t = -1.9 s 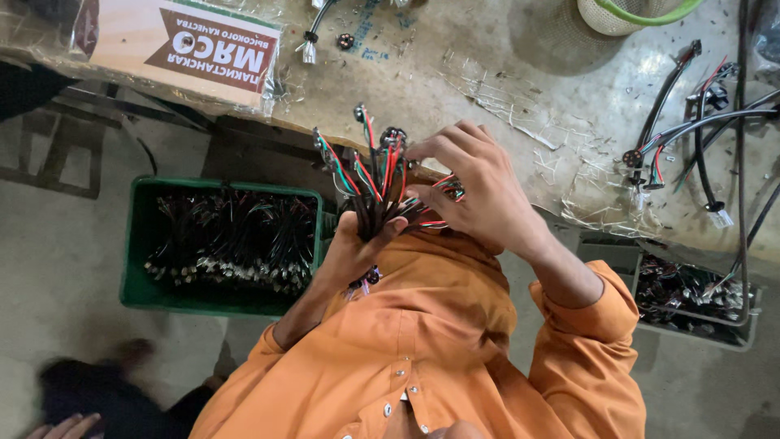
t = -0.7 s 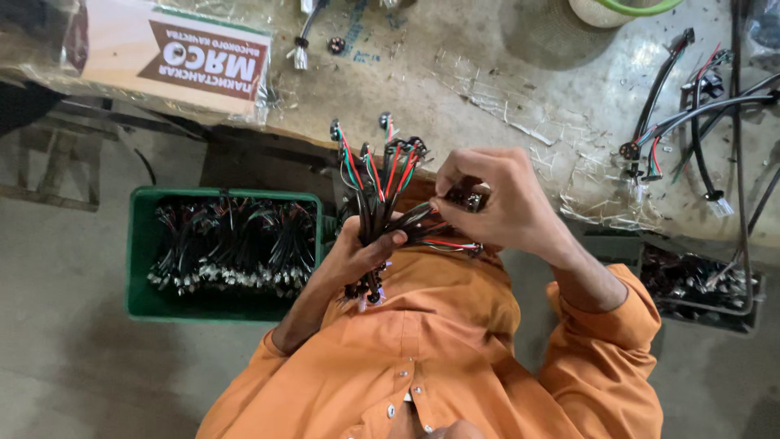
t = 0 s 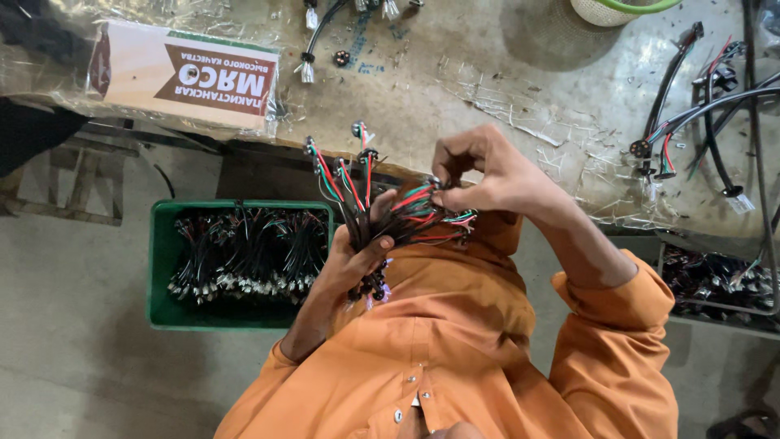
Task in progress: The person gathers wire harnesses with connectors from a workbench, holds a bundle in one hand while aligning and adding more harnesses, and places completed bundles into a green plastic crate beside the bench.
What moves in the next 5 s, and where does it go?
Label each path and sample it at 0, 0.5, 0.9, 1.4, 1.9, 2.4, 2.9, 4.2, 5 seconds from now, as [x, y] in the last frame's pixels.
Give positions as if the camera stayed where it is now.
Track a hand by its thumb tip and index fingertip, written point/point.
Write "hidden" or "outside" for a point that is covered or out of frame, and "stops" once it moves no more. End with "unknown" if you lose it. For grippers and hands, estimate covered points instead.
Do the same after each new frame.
left hand: [390, 243]/[390, 199] [396, 243]/[403, 214] [389, 241]/[407, 217] [401, 242]/[410, 230] [390, 234]/[397, 221] [403, 234]/[407, 202] [392, 226]/[410, 212] [398, 228]/[405, 200] [399, 230]/[403, 208]
right hand: [440, 199]/[447, 186] [453, 198]/[435, 175] [448, 236]/[441, 218] [414, 189]/[405, 181] [448, 158]/[460, 139] [441, 207]/[434, 196] [461, 198]/[451, 181] [435, 191]/[444, 170] [404, 191]/[397, 146]

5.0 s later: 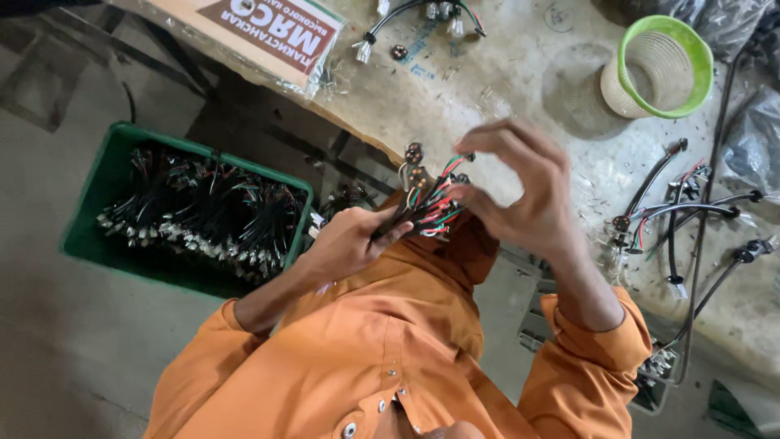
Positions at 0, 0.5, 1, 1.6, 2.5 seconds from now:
bundle of black wire harnesses: [405, 216] [397, 214] [403, 222] [407, 246] [188, 205]
left hand: [406, 232]/[414, 213] [404, 228]/[413, 198] [405, 241]/[419, 203] [388, 267]/[406, 242] [228, 210]/[210, 217]
right hand: [446, 196]/[460, 153] [450, 222]/[450, 204] [489, 232]/[477, 225] [466, 235]/[460, 228] unknown

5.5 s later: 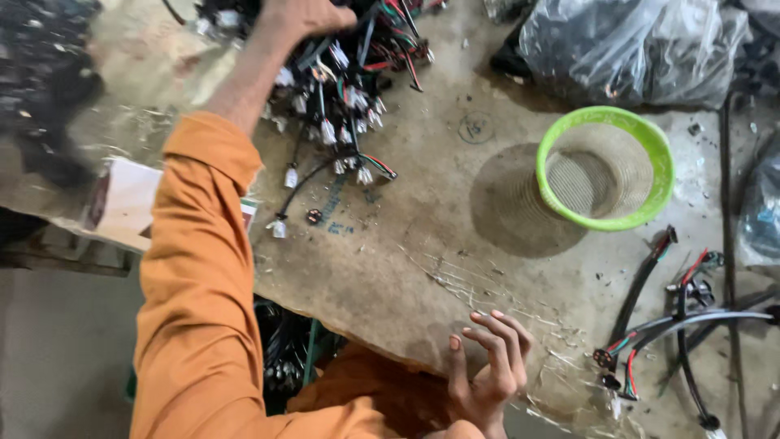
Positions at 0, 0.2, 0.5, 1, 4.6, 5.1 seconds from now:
loose pile of wire harnesses: hidden hidden [324, 30] [322, 23] [351, 158] [351, 158]
right hand: [457, 336]/[467, 332] [459, 325]/[467, 322] [459, 324]/[467, 320] [459, 316]/[467, 315] stops

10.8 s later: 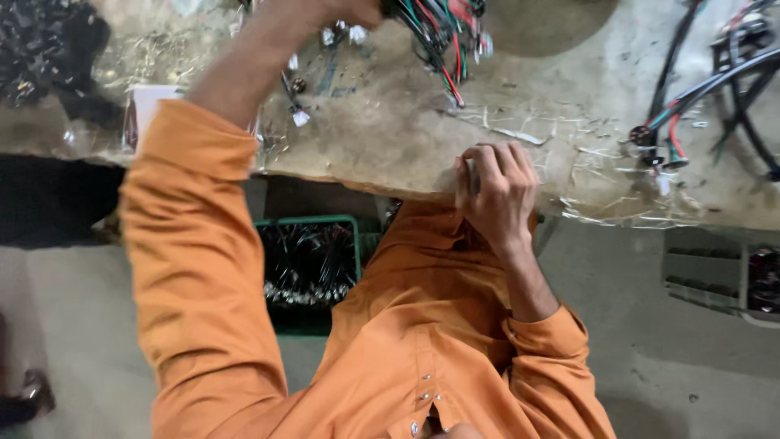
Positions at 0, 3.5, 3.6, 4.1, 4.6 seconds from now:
bundle of black wire harnesses with white plugs: hidden hidden [253, 5] [302, 69] [359, 176]
right hand: [462, 159]/[470, 158] [462, 159]/[471, 155] [457, 153]/[471, 134] [362, 51]/[366, 36] [395, 188]/[382, 155]

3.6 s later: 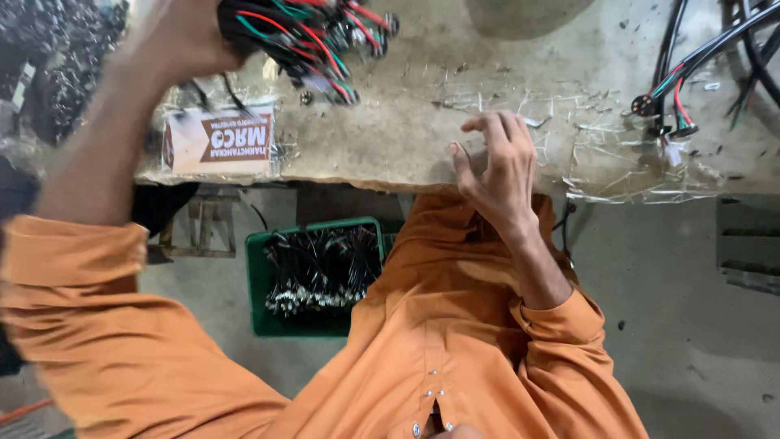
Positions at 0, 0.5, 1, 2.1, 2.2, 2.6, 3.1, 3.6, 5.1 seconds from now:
bundle of black wire harnesses with white plugs: [258, 29] [301, 81] [361, 174] [326, 222] [326, 222] [324, 218] [312, 213] [377, 237] hidden
left hand: [249, 48]/[242, 28] [317, 73]/[324, 68] [382, 161]/[391, 148] [348, 233]/[367, 203] [352, 233]/[368, 205] [363, 224]/[368, 200] [337, 216]/[340, 196] [386, 240]/[411, 219] unknown
right hand: [456, 143]/[467, 124] [354, 57]/[356, 43] [394, 182]/[377, 151] [386, 143]/[382, 119] [388, 152]/[384, 130] [394, 171]/[395, 151] [416, 165]/[414, 108] [379, 181]/[351, 155] [403, 245]/[408, 208]

